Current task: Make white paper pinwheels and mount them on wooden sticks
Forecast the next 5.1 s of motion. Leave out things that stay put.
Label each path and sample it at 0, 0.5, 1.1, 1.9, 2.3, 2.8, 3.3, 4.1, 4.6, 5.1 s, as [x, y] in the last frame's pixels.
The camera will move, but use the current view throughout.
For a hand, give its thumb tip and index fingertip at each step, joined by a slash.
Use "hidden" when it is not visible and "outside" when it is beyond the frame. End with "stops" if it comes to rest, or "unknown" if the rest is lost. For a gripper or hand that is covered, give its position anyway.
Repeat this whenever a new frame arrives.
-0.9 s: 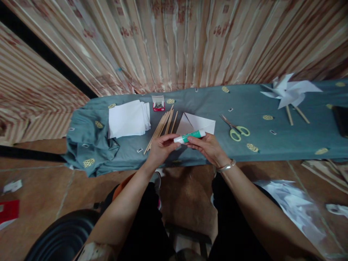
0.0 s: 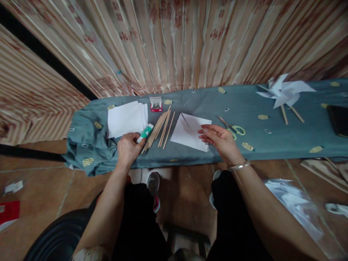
white paper square for a pinwheel: [191, 131] [194, 128] [191, 119] [188, 119] [188, 118] [188, 118] [189, 118] [192, 121] [194, 128] [194, 129]
left hand: [143, 139]/[140, 139] [190, 151]/[193, 143] [190, 144]/[192, 143] [190, 144]/[194, 140] [191, 143]/[193, 140] [191, 143]/[193, 140] [190, 143]/[193, 141] [189, 142]/[192, 137] [183, 138]/[189, 132] [196, 153]/[197, 148]
right hand: [202, 130]/[201, 129] [207, 140]/[197, 135] [201, 139]/[198, 139] [195, 135]/[195, 137] [195, 135]/[194, 136] [195, 136]/[190, 132] [194, 136]/[189, 133] [207, 123]/[205, 119] [214, 140]/[213, 137] [214, 139]/[212, 137]

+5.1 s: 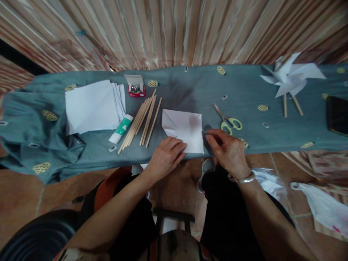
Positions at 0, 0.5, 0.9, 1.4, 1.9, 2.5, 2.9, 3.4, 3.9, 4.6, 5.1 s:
right hand: [207, 137]/[205, 133] [190, 138]/[188, 138] [189, 137]/[186, 140] [188, 137]/[187, 139] [186, 137]/[185, 139] [186, 137]/[185, 138] [186, 136]/[184, 136] [186, 137]/[182, 134] [185, 137]/[181, 134] [186, 140]/[178, 136] [195, 116]/[192, 106]

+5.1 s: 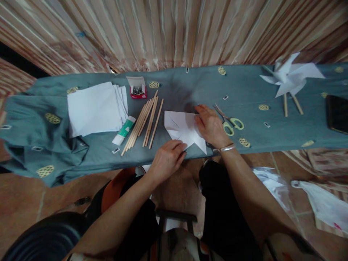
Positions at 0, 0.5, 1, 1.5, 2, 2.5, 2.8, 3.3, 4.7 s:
white paper square for a pinwheel: [186, 130] [193, 131] [193, 132] [192, 130] [191, 131] [190, 131] [190, 130] [188, 130] [186, 130]
left hand: [184, 153]/[187, 146] [178, 147]/[183, 137] [192, 156]/[193, 145] [188, 149]/[192, 145] [190, 154]/[193, 149] [189, 154]/[193, 150] [187, 153]/[192, 146] [185, 154]/[193, 148] [186, 156]/[193, 149]
right hand: [197, 117]/[194, 107] [207, 120]/[206, 113] [212, 134]/[211, 133] [215, 139]/[206, 134] [200, 141]/[198, 137] [197, 137]/[196, 129] [198, 136]/[196, 127] [196, 133]/[194, 124] [190, 135]/[189, 125]

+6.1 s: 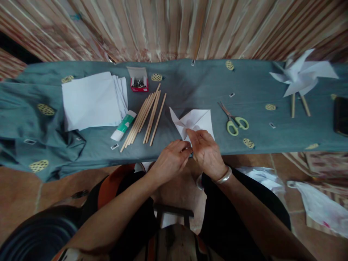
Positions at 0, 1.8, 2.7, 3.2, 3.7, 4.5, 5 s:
white paper square for a pinwheel: [190, 128] [188, 129] [193, 140] [190, 135] [190, 136] [189, 135] [188, 133]
left hand: [189, 155]/[191, 154] [171, 148]/[176, 134] [200, 170]/[201, 154] [183, 146]/[185, 147] [185, 153]/[186, 149] stops

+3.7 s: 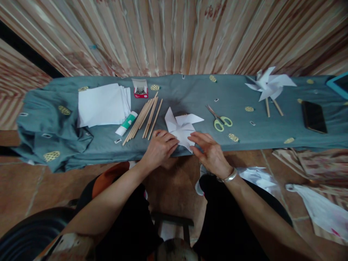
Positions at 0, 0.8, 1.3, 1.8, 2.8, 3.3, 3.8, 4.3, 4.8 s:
right hand: [192, 146]/[186, 140] [188, 141]/[185, 140] [186, 130]/[185, 131] [187, 136]/[187, 134] [181, 130]/[181, 132] [181, 129]/[181, 131] [181, 130]/[182, 129] [181, 130]/[179, 129] [181, 135]/[178, 130]

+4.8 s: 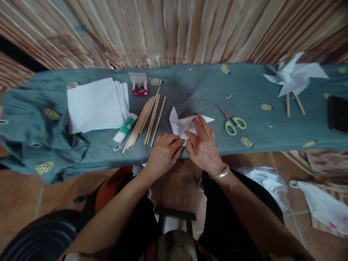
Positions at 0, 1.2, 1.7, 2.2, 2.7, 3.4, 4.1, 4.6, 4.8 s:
white paper square for a pinwheel: [185, 130] [185, 128] [185, 129] [183, 133] [182, 137] [180, 140] [181, 140] [181, 139] [186, 143]
left hand: [182, 147]/[185, 142] [164, 131]/[161, 117] [167, 124]/[177, 125] [163, 123]/[179, 125] [178, 139]/[180, 131] [182, 145]/[178, 134] [182, 143]/[175, 135] [181, 143]/[173, 132] [188, 146]/[180, 136]
right hand: [187, 141]/[184, 135] [190, 137]/[183, 134] [191, 136]/[183, 135] [184, 150]/[183, 135] [173, 164]/[180, 139] [176, 166]/[177, 143] [180, 165]/[178, 144] [200, 146]/[194, 134] [192, 151]/[188, 136]

